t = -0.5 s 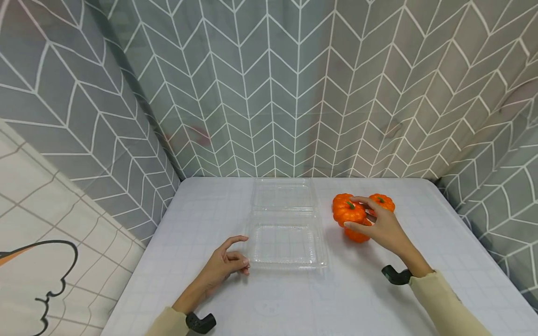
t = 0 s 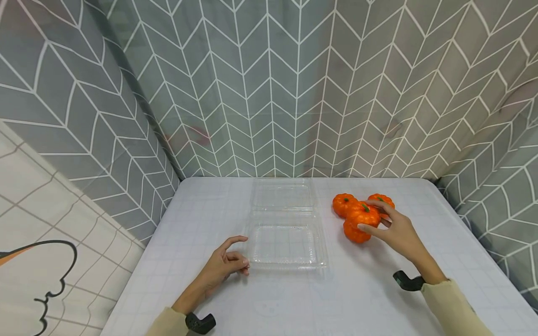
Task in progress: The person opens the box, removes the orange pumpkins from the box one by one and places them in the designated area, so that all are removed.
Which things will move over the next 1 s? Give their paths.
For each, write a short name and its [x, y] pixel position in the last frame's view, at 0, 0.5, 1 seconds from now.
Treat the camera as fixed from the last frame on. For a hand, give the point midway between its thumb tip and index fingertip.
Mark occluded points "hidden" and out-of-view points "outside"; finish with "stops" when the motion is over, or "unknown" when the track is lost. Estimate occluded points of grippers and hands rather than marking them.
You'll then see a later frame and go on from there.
small orange pumpkin: [363, 217] [374, 217] [386, 221]
right hand: [363, 216] [375, 218] [387, 220]

